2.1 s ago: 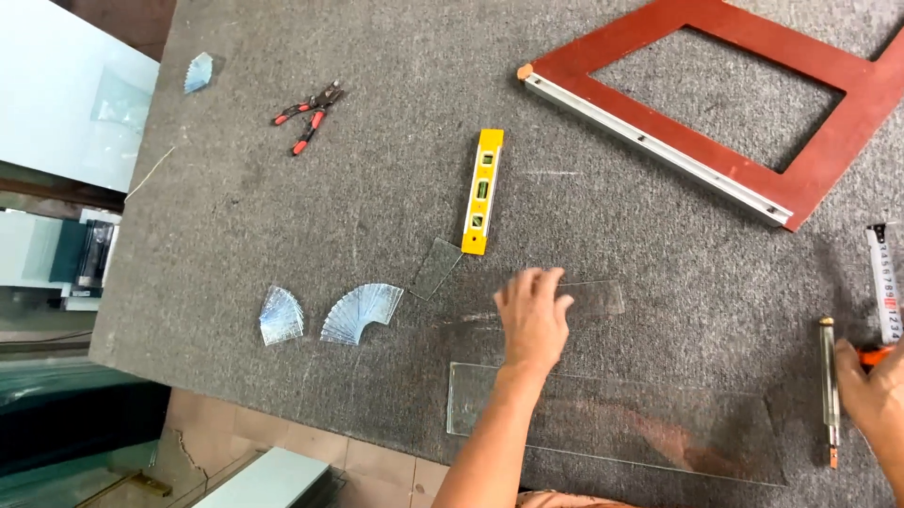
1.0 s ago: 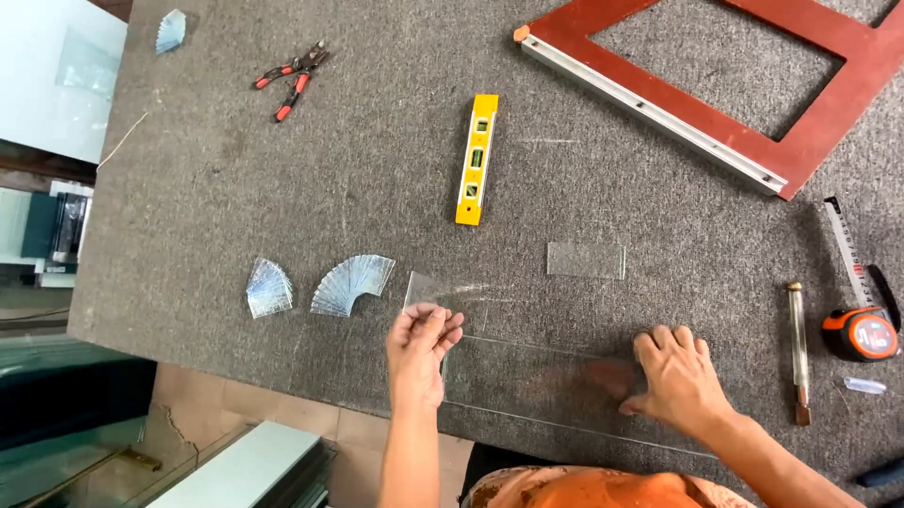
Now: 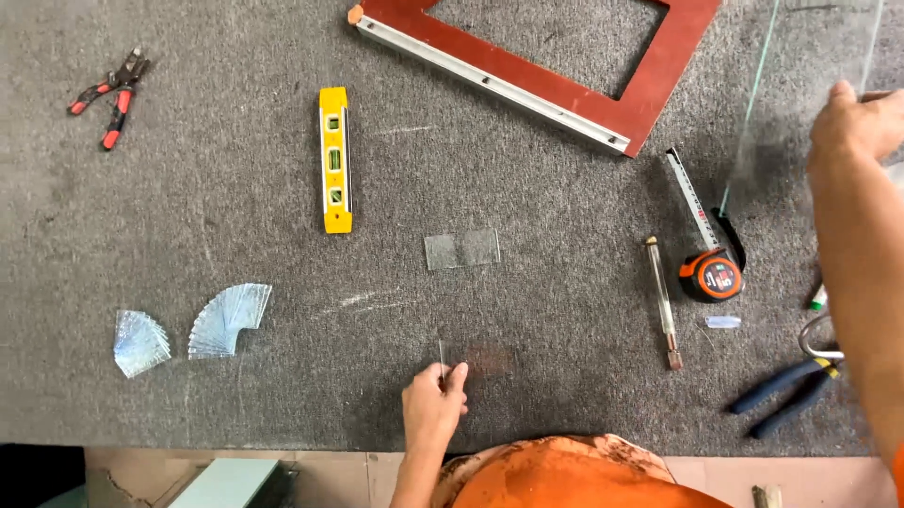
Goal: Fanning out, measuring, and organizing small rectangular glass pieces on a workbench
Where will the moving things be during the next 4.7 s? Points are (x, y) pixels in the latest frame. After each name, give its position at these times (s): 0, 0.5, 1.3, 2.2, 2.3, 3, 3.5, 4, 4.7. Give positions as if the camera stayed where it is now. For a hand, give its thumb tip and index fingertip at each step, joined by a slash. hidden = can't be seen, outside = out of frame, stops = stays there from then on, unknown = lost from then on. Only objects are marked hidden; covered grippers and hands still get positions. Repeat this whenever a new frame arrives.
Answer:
long clear glass strip: (802, 99) (794, 136) stops
small clear glass piece: (442, 363) (561, 349) (561, 349) (561, 349) (561, 349) (561, 349) (581, 348) stops
red triangular glass-cutting square: (544, 35) (544, 35) (544, 35) (541, 98) (583, 148) (456, 305) (453, 299) stops
pen-style glass cutter: (662, 302) (662, 302) (639, 285) (632, 384) (681, 393) (619, 381) (641, 390) (582, 413) (658, 471)
left hand: (465, 371)/(463, 386) (370, 265)/(326, 256) (381, 114)/(357, 50) (565, 299)/(546, 215) (544, 344)/(523, 270) (430, 461)/(404, 420) (435, 454)/(407, 409) stops
right hand: (843, 75)/(864, 94) (611, 275)/(620, 256) (643, 321)/(660, 314) (614, 381)/(633, 343) (661, 383)/(665, 375) (593, 385)/(603, 349) (612, 375)/(627, 370) (561, 403)/(580, 417) (628, 426)/(629, 415)

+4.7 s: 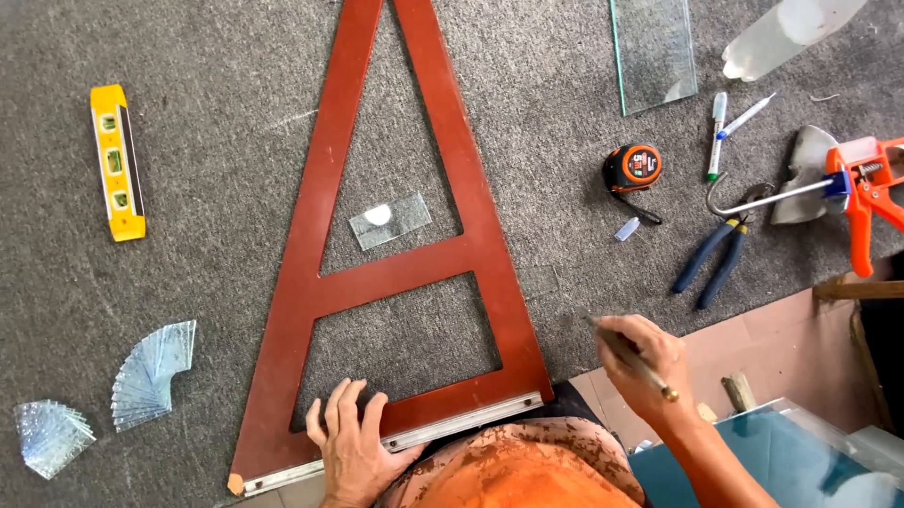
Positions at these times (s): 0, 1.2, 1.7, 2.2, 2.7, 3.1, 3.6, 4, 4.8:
small clear glass piece: (534, 291) (534, 291) (534, 291) (528, 290) (523, 289) (518, 289) (521, 307) (498, 312) (296, 355)
red triangular glass-cutting square: (393, 275) (391, 275) (391, 275) (392, 268) (404, 119) (413, 1) (251, 174) stops
pen-style glass cutter: (634, 361) (563, 315) (551, 318) (619, 338) (598, 259) (616, 238) (616, 238) (616, 238) hidden
left hand: (424, 445)/(382, 403) (521, 365)/(497, 302) (522, 365)/(498, 302) (463, 371)/(473, 346) unknown
right hand: (597, 337)/(595, 327) (534, 299)/(532, 298) (535, 298)/(550, 311) (593, 324)/(587, 322) (586, 255)/(587, 243) (537, 296)/(541, 262) (540, 315)/(551, 313) (549, 330)/(578, 350) (300, 369)/(301, 354)

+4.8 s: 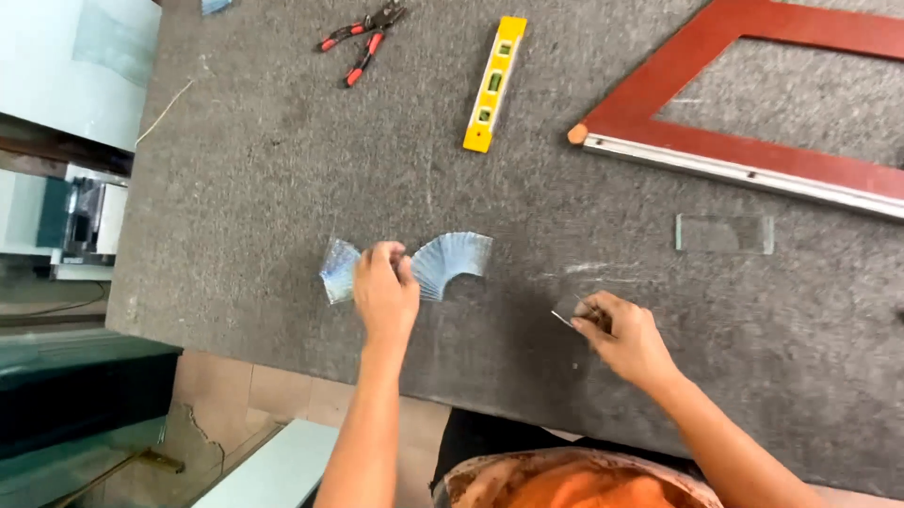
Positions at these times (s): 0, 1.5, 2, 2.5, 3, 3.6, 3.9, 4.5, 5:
small clear glass piece: (571, 315) (551, 283) stops
left hand: (411, 265)/(406, 258) (414, 256)/(427, 240) (418, 255)/(430, 240) (418, 256)/(430, 240) (425, 242)/(433, 241) (426, 242)/(432, 240) (424, 259)/(430, 241) stops
right hand: (584, 329)/(587, 317) (459, 268)/(468, 281) (460, 276)/(471, 286) (456, 277)/(466, 288) (441, 271)/(451, 279) (433, 258)/(442, 267) (435, 259)/(444, 267) (441, 263)/(450, 270) (445, 262)/(454, 271)

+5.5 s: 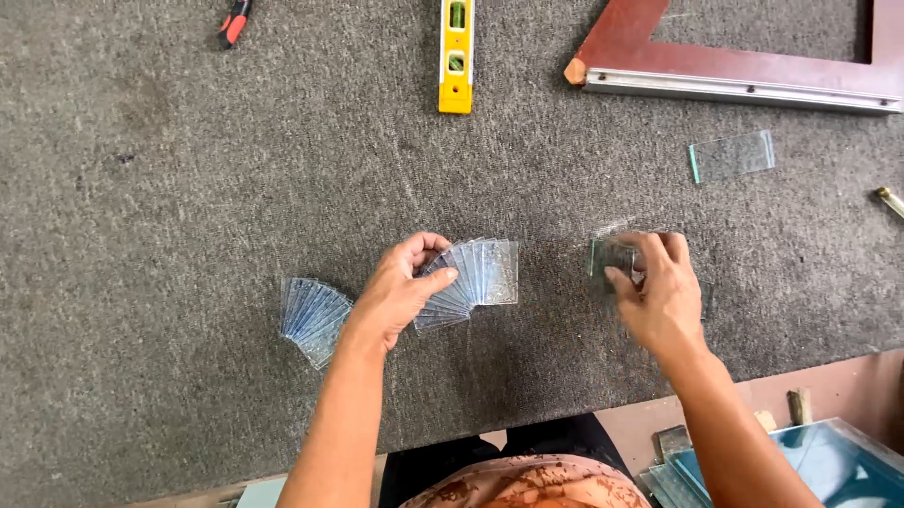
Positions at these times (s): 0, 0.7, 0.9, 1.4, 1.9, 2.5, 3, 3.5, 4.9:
small clear glass piece: (612, 257) (547, 228) (496, 223) (509, 210) (490, 219) (472, 225) (468, 238) stops
left hand: (452, 279)/(449, 251) (452, 273)/(451, 236) (458, 276)/(451, 241) (459, 274)/(464, 254) (461, 276)/(467, 257) (460, 280)/(446, 238) (464, 278)/(445, 231) (465, 276)/(448, 227) (464, 271)/(456, 225)
right hand: (607, 271)/(620, 246) (572, 220)/(543, 210) (511, 216)/(499, 200) (523, 212)/(521, 205) (506, 211)/(493, 213) (473, 217)/(464, 226) (467, 230)/(461, 248) (465, 234)/(448, 239) (464, 229)/(462, 242)

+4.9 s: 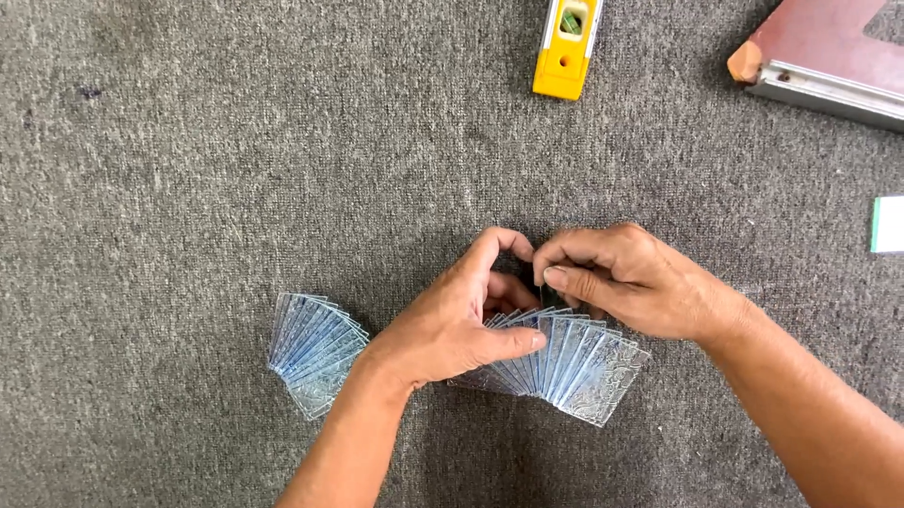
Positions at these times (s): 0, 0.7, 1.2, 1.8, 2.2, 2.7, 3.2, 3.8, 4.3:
left hand: (541, 343)/(535, 265) (544, 346)/(536, 269) (546, 348)/(536, 265) (545, 350)/(532, 271) (546, 345)/(530, 271) (543, 343)/(528, 271) (542, 338)/(550, 272) (521, 286)/(538, 299) (518, 290)/(540, 297)
right hand: (550, 279)/(539, 291) (542, 289)/(541, 304) (540, 283)/(544, 302) (532, 271)/(541, 291) (531, 275)/(530, 290) (588, 275)/(556, 268) (573, 366)/(566, 332) stops

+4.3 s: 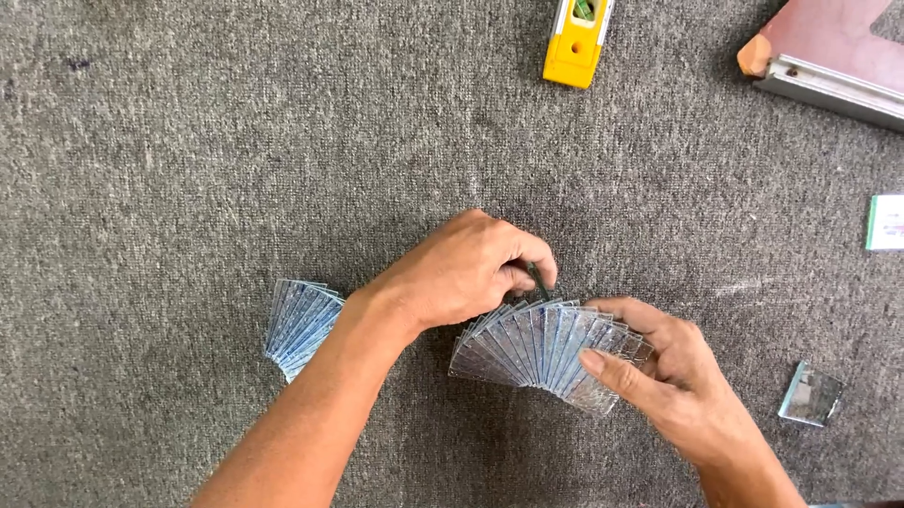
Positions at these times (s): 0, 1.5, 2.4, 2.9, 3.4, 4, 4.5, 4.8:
small clear glass piece: (540, 282) (539, 286) (543, 287) (546, 280) (652, 216) (611, 440) (576, 410) (579, 407)
large fan of stacked glass pieces: (545, 350) (544, 350) (556, 350) (561, 349) (561, 350) (564, 350) (547, 343) (554, 353)
left hand: (528, 282)/(550, 289) (534, 287)/(550, 289) (552, 343)/(535, 273) (550, 339)/(526, 261) (547, 342)/(550, 272) (557, 343)/(568, 296) (545, 333)/(552, 294) (557, 342)/(566, 301)
right hand: (582, 360)/(574, 323) (582, 364)/(582, 324) (589, 364)/(586, 332) (575, 285)/(522, 274) (678, 231)/(677, 227) (612, 469)/(623, 475) (583, 431)/(593, 443) (580, 422)/(590, 437)

